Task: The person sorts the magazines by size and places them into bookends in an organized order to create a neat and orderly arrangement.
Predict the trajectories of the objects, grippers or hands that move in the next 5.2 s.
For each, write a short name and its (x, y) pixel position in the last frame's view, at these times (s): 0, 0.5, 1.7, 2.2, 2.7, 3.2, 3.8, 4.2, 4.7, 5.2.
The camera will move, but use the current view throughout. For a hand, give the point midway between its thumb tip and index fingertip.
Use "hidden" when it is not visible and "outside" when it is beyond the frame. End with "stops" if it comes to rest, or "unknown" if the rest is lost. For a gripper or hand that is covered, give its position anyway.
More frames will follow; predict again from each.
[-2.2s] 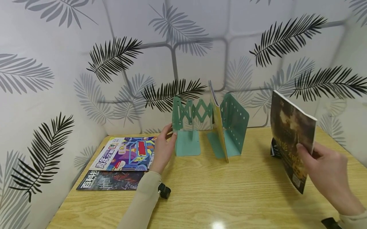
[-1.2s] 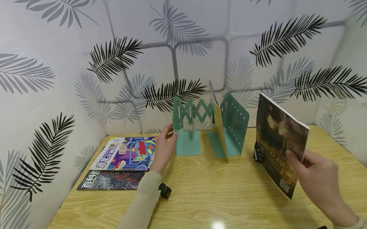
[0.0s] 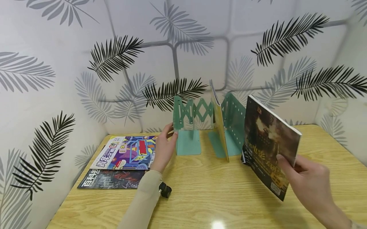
dark brown magazine: (268, 146) (261, 144) (248, 134) (241, 131) (238, 128) (236, 126) (233, 123) (231, 122) (228, 120) (228, 119)
right hand: (272, 155) (265, 150) (251, 141) (243, 137) (239, 134) (237, 132) (233, 128) (230, 127) (227, 126) (226, 125)

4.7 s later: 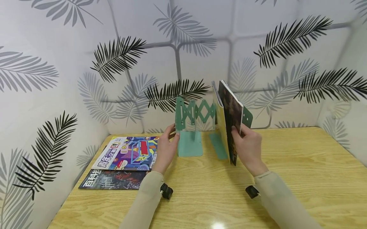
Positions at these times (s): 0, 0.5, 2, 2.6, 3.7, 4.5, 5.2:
right hand: (229, 128) (229, 126) (226, 124) (223, 124) (222, 122) (224, 125) (236, 132)

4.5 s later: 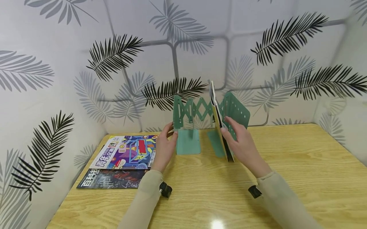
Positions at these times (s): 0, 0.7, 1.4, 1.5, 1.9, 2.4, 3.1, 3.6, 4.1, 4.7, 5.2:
right hand: (222, 123) (233, 130) (241, 119) (240, 118) (238, 121) stops

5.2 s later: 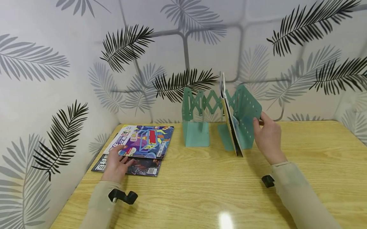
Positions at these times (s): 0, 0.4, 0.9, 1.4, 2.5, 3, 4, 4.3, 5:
colorful purple magazine: (140, 142) (140, 141) (140, 140) (141, 138) (142, 135) (142, 136) (144, 127) (145, 125) (149, 124)
left hand: (124, 146) (123, 147) (126, 145) (132, 140) (138, 139) (137, 137) (141, 126) (143, 125) (148, 123)

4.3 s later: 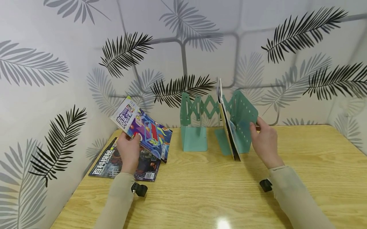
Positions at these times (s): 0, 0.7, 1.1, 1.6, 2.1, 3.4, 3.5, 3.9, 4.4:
colorful purple magazine: (144, 130) (148, 129) (152, 129) (153, 129) (153, 130) (157, 138) (158, 139) (159, 142) (162, 144)
left hand: (142, 129) (147, 128) (151, 128) (152, 129) (154, 131) (157, 141) (157, 141) (159, 145) (161, 149)

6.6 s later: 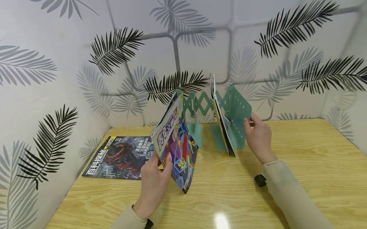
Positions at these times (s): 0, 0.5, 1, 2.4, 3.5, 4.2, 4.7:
colorful purple magazine: (176, 141) (179, 138) (183, 135) (190, 127) (194, 124) (196, 122) (195, 118)
left hand: (171, 148) (173, 142) (177, 137) (185, 131) (192, 126) (192, 123) (193, 121)

